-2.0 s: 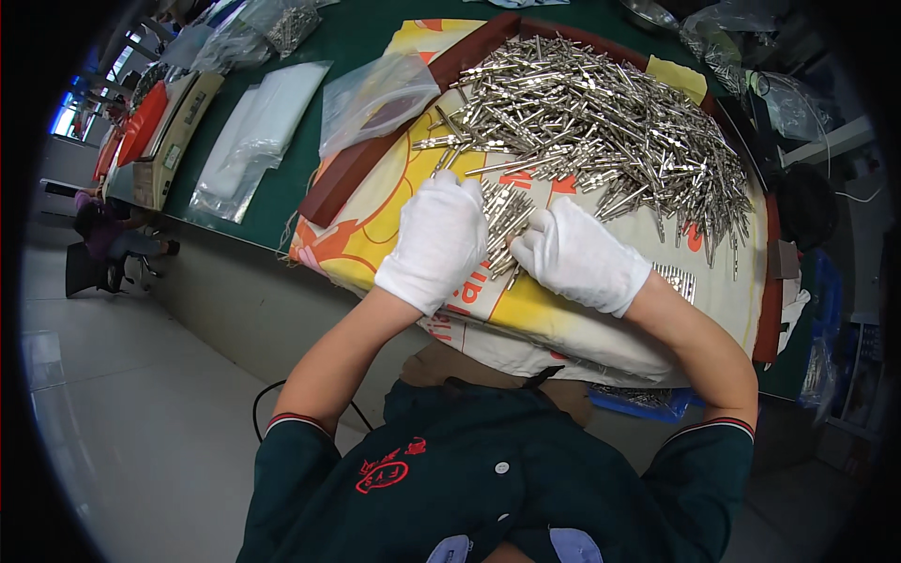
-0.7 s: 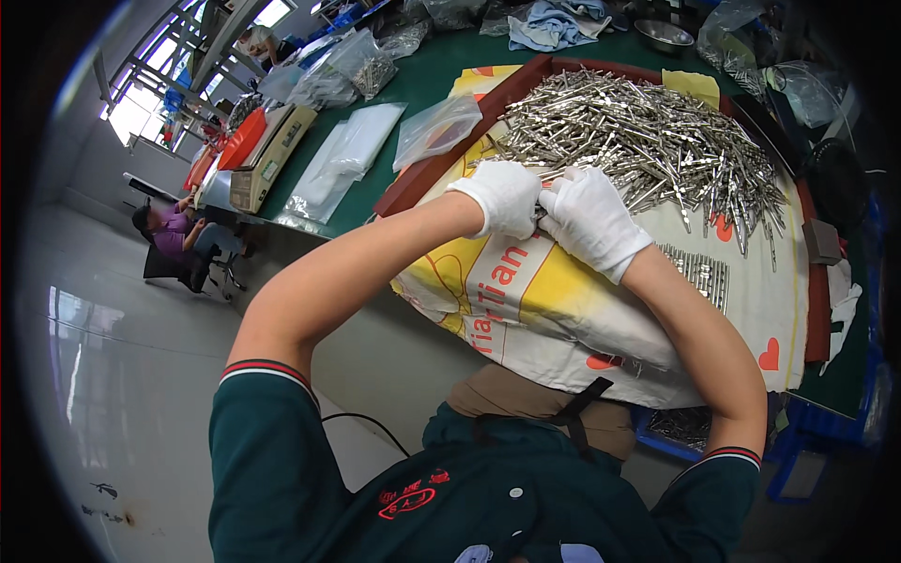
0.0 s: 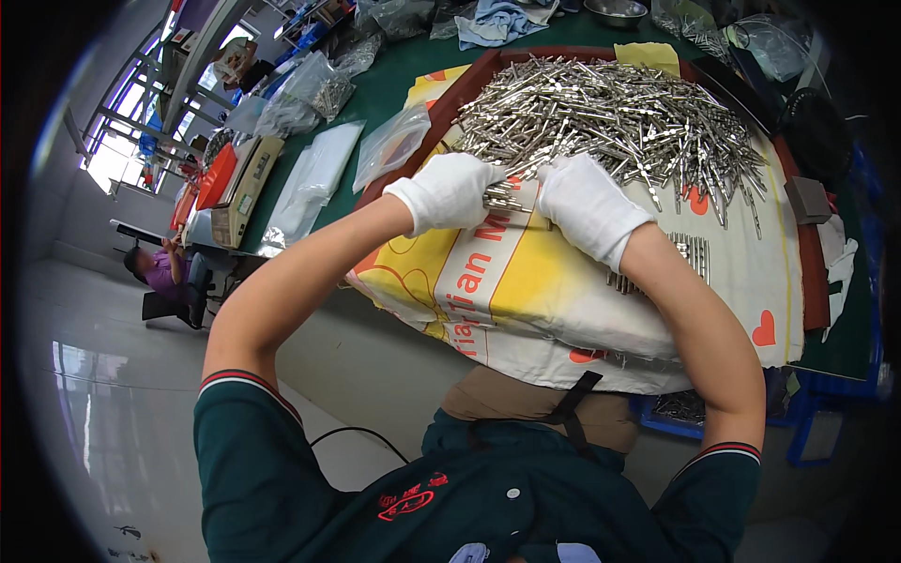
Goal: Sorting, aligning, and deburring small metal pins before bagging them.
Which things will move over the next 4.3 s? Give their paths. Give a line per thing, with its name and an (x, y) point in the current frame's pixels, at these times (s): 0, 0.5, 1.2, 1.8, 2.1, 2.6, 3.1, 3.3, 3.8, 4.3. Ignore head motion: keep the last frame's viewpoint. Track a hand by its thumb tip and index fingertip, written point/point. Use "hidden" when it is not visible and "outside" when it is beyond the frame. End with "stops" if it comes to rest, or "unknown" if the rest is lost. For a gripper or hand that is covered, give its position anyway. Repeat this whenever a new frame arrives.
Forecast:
bundle of metal pins: (500, 196) (477, 201) (500, 206) (513, 219) (514, 219) (517, 221) (516, 220) (513, 220) (518, 227) (519, 226)
left hand: (479, 206)/(491, 192) (508, 217)/(499, 195) (533, 228)/(532, 192) (537, 249)/(545, 216) (537, 245)/(545, 219) (540, 237)/(545, 220) (539, 241)/(547, 217) (542, 245)/(539, 221) (540, 246)/(544, 229) (546, 258)/(543, 230)
right hand: (550, 208)/(550, 205) (524, 206)/(529, 214) (502, 242)/(493, 157) (507, 249)/(499, 176) (506, 222)/(505, 186) (523, 189)/(521, 199) (521, 206)/(517, 199) (525, 240)/(514, 207) (529, 259)/(522, 210) (526, 257)/(521, 209)

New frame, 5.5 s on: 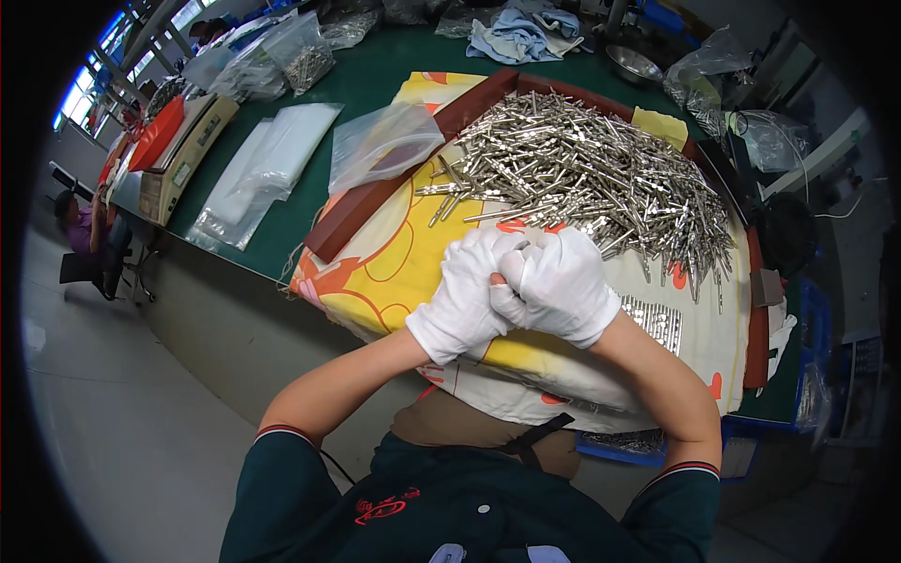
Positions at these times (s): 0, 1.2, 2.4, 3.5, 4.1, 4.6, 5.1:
bundle of metal pins: (512, 273) (544, 221) (551, 216) (552, 223) (546, 262) (507, 267) (532, 258)
left hand: (518, 290)/(526, 244) (563, 263)/(563, 255) (554, 256)/(561, 257) (556, 256)/(563, 252) (537, 310)/(556, 285) (460, 294)/(465, 219) (585, 294)/(545, 194)
right hand: (491, 279)/(518, 273) (524, 230)/(521, 219) (532, 216)/(530, 224) (538, 223)/(538, 217) (513, 258)/(536, 240) (509, 256)/(529, 267) (535, 219)/(515, 221)

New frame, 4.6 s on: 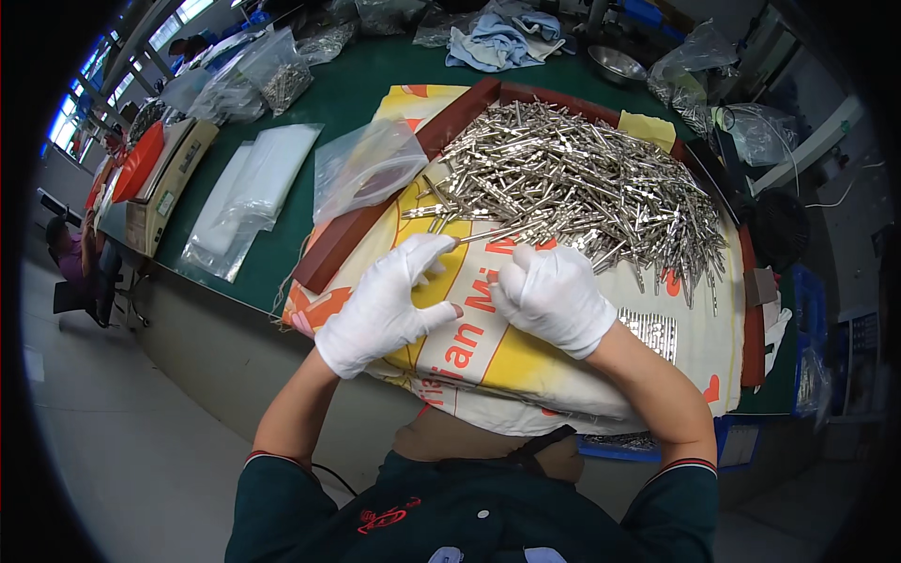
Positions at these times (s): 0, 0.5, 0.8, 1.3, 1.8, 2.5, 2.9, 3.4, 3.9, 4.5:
bundle of metal pins: (498, 289) (524, 279) (519, 271) (503, 286) (501, 308) (547, 250) (533, 239) stops
left hand: (453, 319)/(453, 242) (579, 314)/(534, 213) (545, 276)/(543, 263) (525, 320)/(523, 255) (505, 308)/(507, 257) (560, 302)/(559, 279) (543, 288)/(544, 283) (545, 269)/(546, 273) (545, 268)/(545, 275) (539, 275)/(546, 277)
right hand: (500, 277)/(521, 287) (524, 238)/(504, 242) (544, 245)/(531, 220) (463, 308)/(502, 266) (478, 294)/(492, 274) (520, 244)/(542, 222) (514, 239)/(511, 241) (527, 234)/(523, 240) (530, 230)/(527, 244) (518, 235)/(516, 243)

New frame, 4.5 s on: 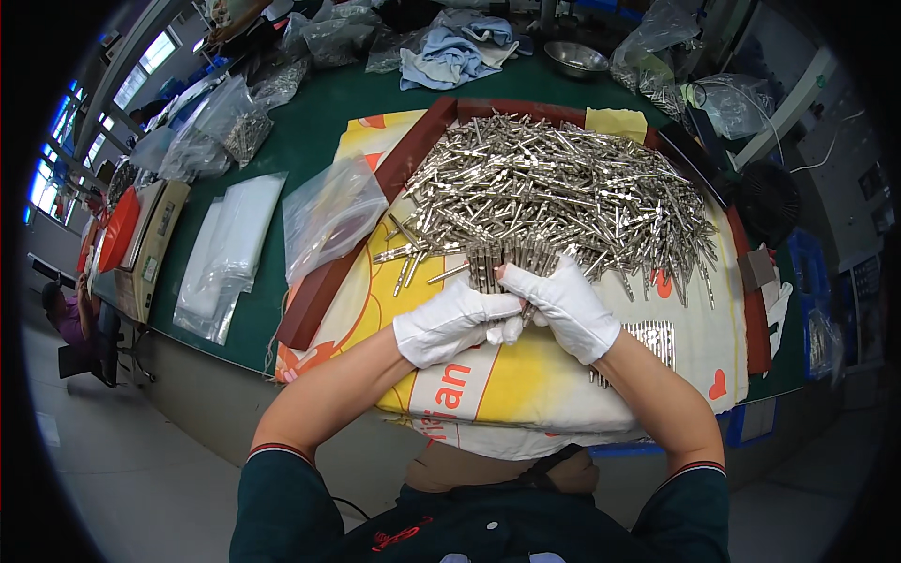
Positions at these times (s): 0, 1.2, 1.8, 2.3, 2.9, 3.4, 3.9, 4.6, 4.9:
bundle of metal pins: (507, 265) (511, 268) (541, 306) (520, 318) (386, 259) (379, 240) (375, 240) (335, 232) (319, 229)
clear zip bag: (332, 214) (332, 214) (332, 214) (338, 202) (336, 205) (300, 208) (278, 209) (391, 188) (342, 202)
left hand: (520, 303)/(529, 303) (524, 300)/(534, 300) (520, 357)/(529, 305) (334, 247)/(309, 217) (315, 235)/(314, 216) (320, 250)/(317, 214) (320, 263)/(312, 216) (304, 219)/(308, 189) (292, 207)/(304, 174)
right hand: (492, 266)/(492, 273) (499, 272)/(502, 267) (483, 323)/(488, 312) (471, 336)/(475, 323) (333, 244)/(330, 239) (331, 211)/(330, 216) (324, 198)/(313, 198) (289, 233)/(284, 215) (285, 228)/(275, 208)

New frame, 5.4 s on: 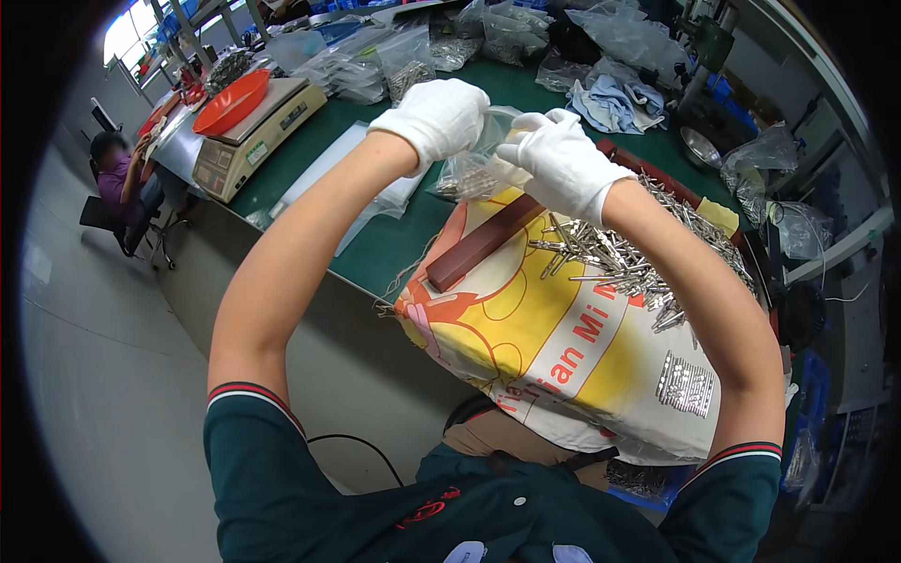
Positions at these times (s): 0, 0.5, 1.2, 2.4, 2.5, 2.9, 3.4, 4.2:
bundle of metal pins: (467, 184) (477, 181) (488, 192) stops
clear zip bag: (476, 155) (479, 145) (490, 149) (543, 158) stops
row of aligned metal pins: (686, 386) (686, 386) (686, 386) (684, 382) (683, 381) (674, 373) (642, 360) (642, 359)
left hand: (473, 127)/(465, 123) (431, 116)/(425, 121) (448, 112)/(422, 106) (644, 455)/(678, 390) (638, 456)/(675, 391) (579, 428)/(608, 356) (579, 384)/(590, 352) (580, 380)/(596, 356)
right hand: (526, 178)/(501, 166) (511, 119)/(506, 120) (596, 148)/(592, 128) (662, 432)/(695, 371) (657, 434)/(691, 372) (590, 417)/(621, 350) (654, 396)/(671, 373) (660, 379)/(668, 369)

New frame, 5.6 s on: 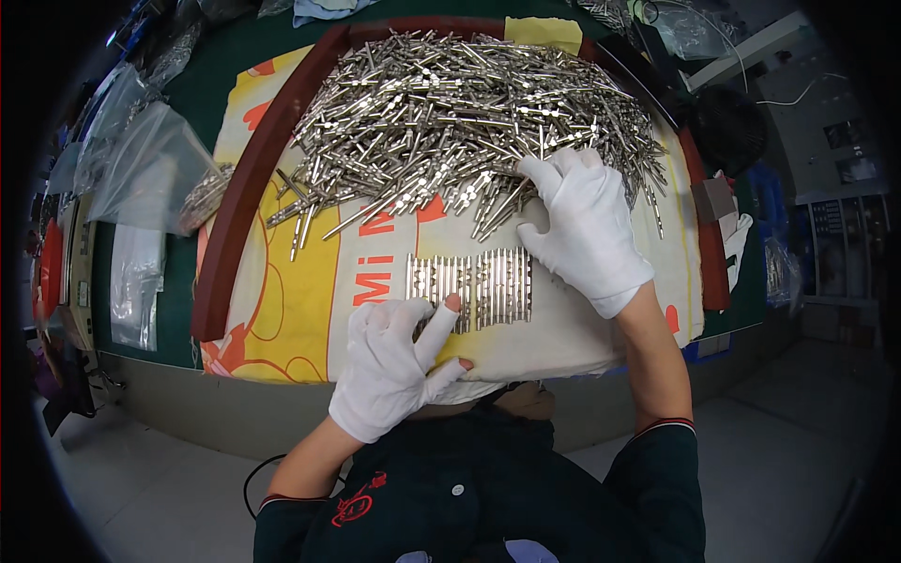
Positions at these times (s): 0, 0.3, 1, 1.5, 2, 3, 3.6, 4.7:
small handful of metal pins: hidden (491, 206) (465, 187) (633, 172) (614, 260) (542, 277) stops
left hand: (457, 366)/(452, 298) (452, 360)/(449, 298) (449, 355)/(449, 304) (446, 355)/(450, 303) (444, 354)/(448, 304) (444, 351)/(448, 304) (520, 342)/(517, 272) (449, 341)/(461, 306)
right hand: (531, 210)/(526, 171) (511, 205)/(505, 186) (475, 191)/(475, 174) (617, 164)/(577, 172) (592, 235)/(582, 217) (539, 245)/(544, 237) (561, 325)/(572, 284) (605, 277)/(613, 281)

